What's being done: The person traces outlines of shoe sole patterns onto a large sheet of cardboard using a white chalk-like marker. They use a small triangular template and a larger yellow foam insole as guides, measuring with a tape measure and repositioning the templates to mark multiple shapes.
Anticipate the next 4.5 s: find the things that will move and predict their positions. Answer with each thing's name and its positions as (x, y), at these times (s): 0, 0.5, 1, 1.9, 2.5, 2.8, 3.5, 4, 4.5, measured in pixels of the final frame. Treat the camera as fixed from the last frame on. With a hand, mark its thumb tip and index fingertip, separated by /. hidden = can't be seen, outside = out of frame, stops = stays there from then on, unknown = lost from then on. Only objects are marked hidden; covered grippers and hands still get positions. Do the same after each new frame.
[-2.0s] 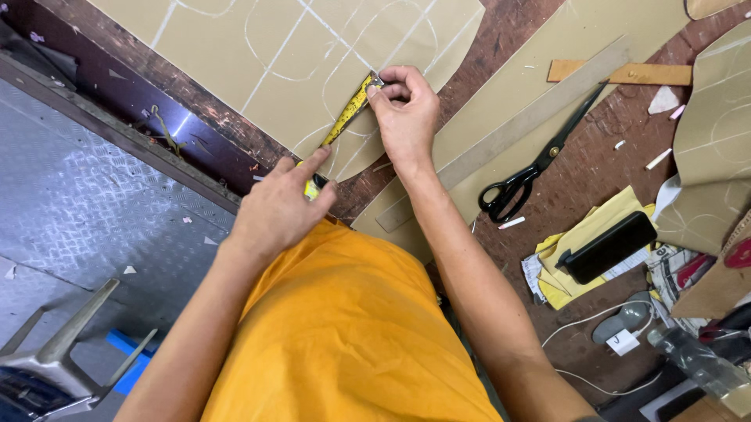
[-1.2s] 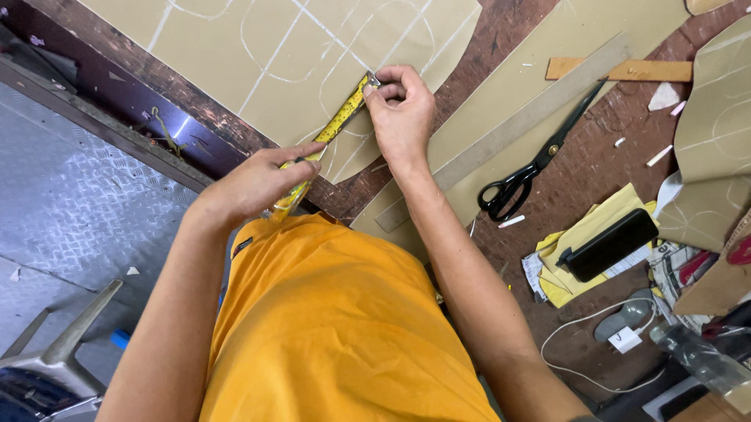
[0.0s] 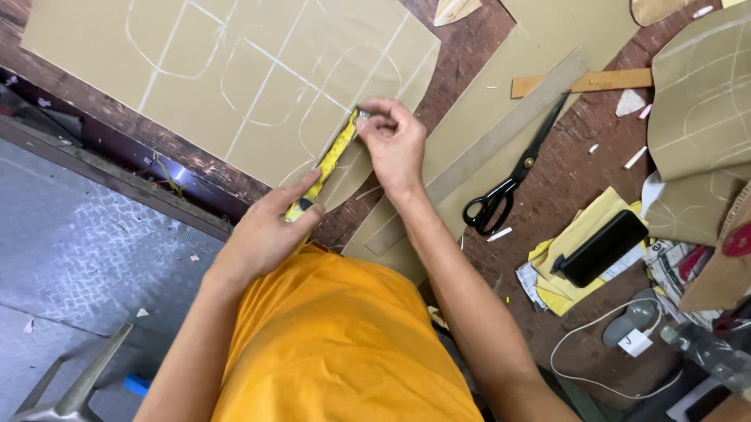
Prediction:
yellow tape measure: (300, 207) (321, 171) (326, 170) (329, 167) (330, 166) (331, 167) (328, 167) (330, 165) (324, 172)
left hand: (318, 211)/(313, 172) (336, 174)/(329, 131) (342, 173)/(333, 134) (346, 169)/(333, 127) (348, 169)/(334, 127) (347, 172)/(333, 132) (344, 169)/(332, 131) (344, 168)/(331, 129) (342, 177)/(307, 105)
right hand: (360, 124)/(364, 109) (374, 69)/(379, 52) (375, 73)/(382, 59) (376, 72)/(391, 58) (381, 72)/(396, 60) (436, 82)/(442, 74) (435, 84)/(439, 79) (432, 83)/(434, 78) (431, 80)/(434, 74)

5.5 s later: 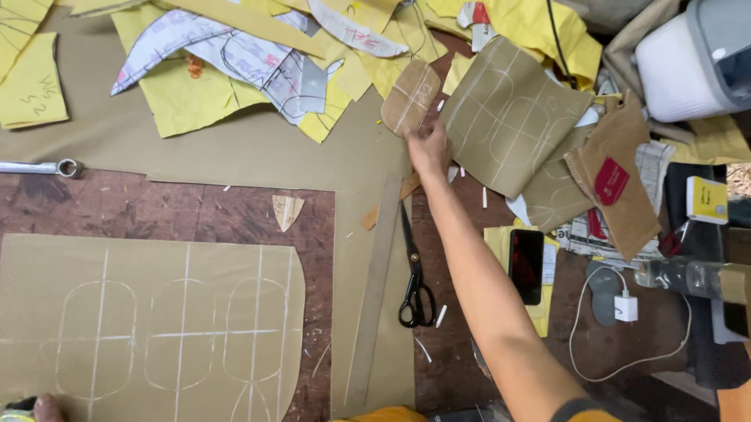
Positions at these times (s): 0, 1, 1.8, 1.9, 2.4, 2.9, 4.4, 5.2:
yellow tape measure: (18, 413) outside stops
yellow oval template with grey printed back: hidden outside (123, 370) (163, 380) outside outside outside outside
left hand: (78, 395)/(34, 388) outside (72, 399)/(89, 381) (120, 407)/(136, 386) outside/(165, 388) outside/(146, 376) outside/(190, 406) outside/(182, 419)
right hand: (407, 134)/(425, 129) (295, 305)/(298, 287) (205, 397)/(201, 366) (198, 395)/(200, 364) outside outside/(234, 373) outside outside

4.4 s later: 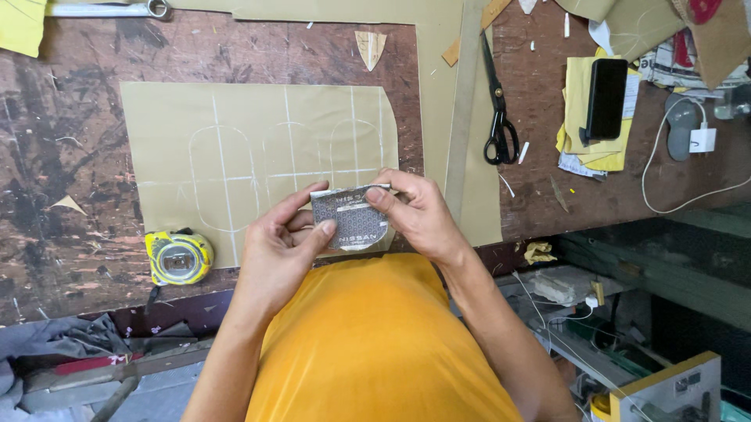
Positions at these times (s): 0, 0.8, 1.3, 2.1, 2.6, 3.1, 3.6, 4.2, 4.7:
yellow oval template with grey printed back: (350, 218) (344, 223) (348, 209) (344, 213) (361, 244) (367, 250) (353, 266) (372, 283) (380, 254)
left hand: (331, 226)/(326, 185) (314, 200)/(320, 200) (330, 228)/(309, 174) (327, 243)/(326, 211) (343, 240)/(344, 229) (335, 263)/(338, 244) (337, 296)/(331, 274) (368, 346)/(372, 336) (356, 268)/(361, 232)
right hand: (368, 192)/(369, 205) (361, 226)/(353, 216) (377, 210)/(372, 213) (381, 222)/(372, 212) (394, 230)/(389, 226) (398, 249)/(393, 236) (414, 276)/(403, 265) (424, 339)/(410, 322) (389, 261)/(387, 242)

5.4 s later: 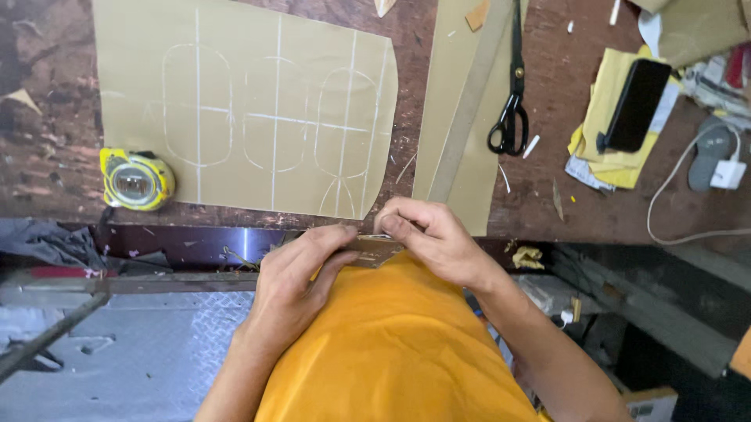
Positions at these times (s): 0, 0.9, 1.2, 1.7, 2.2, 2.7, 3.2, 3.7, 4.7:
yellow oval template with grey printed back: (372, 250) (407, 253) (415, 241) (420, 227) (369, 111) (363, 102) stops
left hand: (350, 256)/(349, 232) (386, 263)/(391, 248) (389, 249)/(400, 234) (407, 260)/(406, 234) (359, 169)/(350, 154) (354, 153)/(344, 142) (352, 151)/(342, 142) (349, 149)/(340, 140) (354, 154)/(340, 125)
right hand: (385, 221)/(379, 234) (415, 246)/(401, 248) (430, 221)/(415, 225) (437, 162)/(433, 171) (381, 52)/(382, 51) (381, 48)/(374, 41) (376, 47)/(372, 38) (372, 45)/(372, 38) (374, 51)/(366, 41)

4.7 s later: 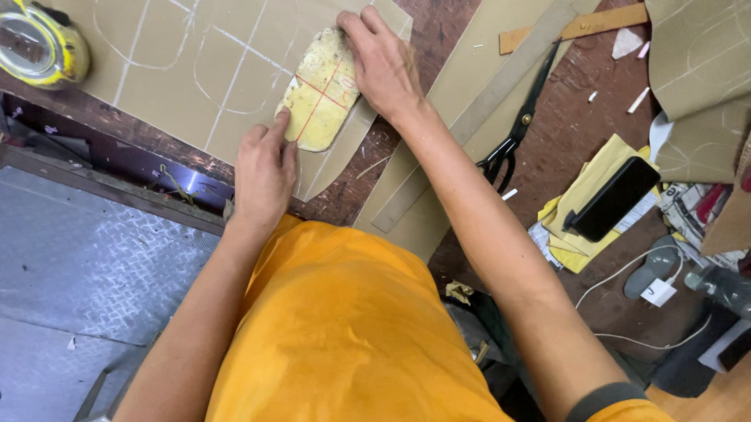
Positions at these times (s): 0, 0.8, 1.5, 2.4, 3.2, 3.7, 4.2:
left hand: (293, 146)/(285, 109) (310, 158)/(290, 121) (312, 159)/(308, 107) (293, 158)/(291, 94) (281, 140)/(290, 95) (278, 138)/(285, 85) (278, 136)/(319, 90)
right hand: (351, 37)/(343, 22) (351, 42)/(335, 26) (348, 78)/(332, 56) (336, 105)/(343, 46) (336, 107)/(343, 47) (338, 107)/(343, 47) (345, 102)/(343, 48)

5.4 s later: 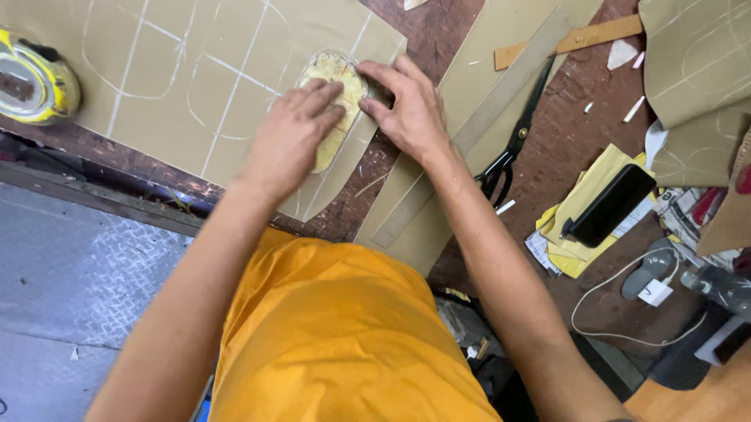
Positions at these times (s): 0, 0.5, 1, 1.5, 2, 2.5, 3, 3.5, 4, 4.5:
yellow oval template with grey printed back: (330, 111) (335, 109) (305, 102) (309, 95) (308, 98) (303, 96) (306, 97) (306, 96) (309, 94) (321, 85)
small white chalk piece: hidden hidden hidden (422, 103) (348, 42) (319, 34) (333, 39) (348, 50) (392, 30) hidden
left hand: (308, 130)/(340, 106) (320, 133)/(337, 100) (338, 115)/(350, 69) (336, 111)/(349, 65) (338, 112)/(349, 68) (341, 116)/(349, 74) (342, 114)/(349, 69) (343, 116)/(350, 71) (343, 115)/(353, 67) (350, 103)/(364, 57)
right hand: (360, 105)/(361, 63) (365, 101)/(366, 61) (363, 99)/(357, 57) (422, 96)/(410, 79) (360, 39)/(350, 36) (328, 32)/(320, 22) (344, 36)/(337, 27) (366, 52)/(361, 42) (378, 46)/(377, 33) (647, 102)/(664, 91)

